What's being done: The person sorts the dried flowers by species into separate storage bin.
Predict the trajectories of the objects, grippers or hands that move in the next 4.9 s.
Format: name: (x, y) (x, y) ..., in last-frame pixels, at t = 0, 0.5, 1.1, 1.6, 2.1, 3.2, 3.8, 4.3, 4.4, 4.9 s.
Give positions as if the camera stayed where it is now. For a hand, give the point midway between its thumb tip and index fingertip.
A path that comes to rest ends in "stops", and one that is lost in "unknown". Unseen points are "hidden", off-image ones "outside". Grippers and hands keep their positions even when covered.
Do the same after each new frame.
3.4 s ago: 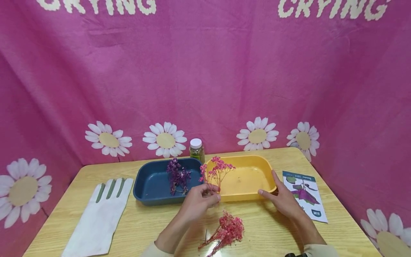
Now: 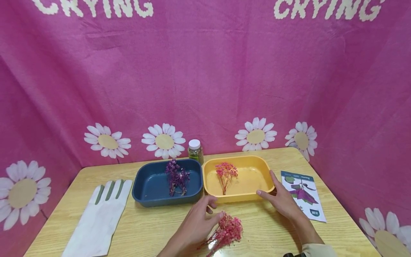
pink dried flower sprig: (228, 227) (228, 227) (228, 227) (228, 227) (225, 219) (224, 226) (224, 199) (227, 184) (229, 182) (234, 169)
left hand: (223, 203) (218, 215) (215, 236) (214, 242) (217, 233) (216, 240) (221, 214) (226, 194) (227, 190) (234, 178)

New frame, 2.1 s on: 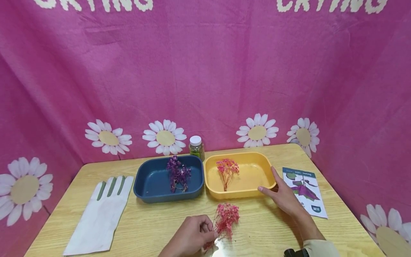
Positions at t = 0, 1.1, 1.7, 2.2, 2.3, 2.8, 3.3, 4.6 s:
pink dried flower sprig: (226, 216) (225, 222) (226, 196) (228, 181) (231, 179) (235, 166) (233, 163) (233, 169)
left hand: (218, 230) (218, 237) (222, 210) (227, 191) (229, 187) (236, 175) (236, 171) (232, 171)

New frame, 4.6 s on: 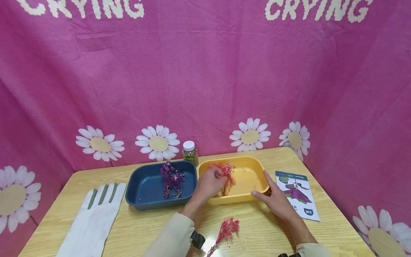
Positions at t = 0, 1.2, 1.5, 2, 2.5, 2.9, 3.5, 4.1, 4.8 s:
pink dried flower sprig: (227, 230) (227, 230) (227, 230) (227, 229) (225, 219) (222, 186) (229, 169) (229, 165) (235, 168)
left hand: (226, 175) (221, 213) (221, 221) (218, 241) (219, 232) (221, 201) (231, 181) (234, 176) (239, 177)

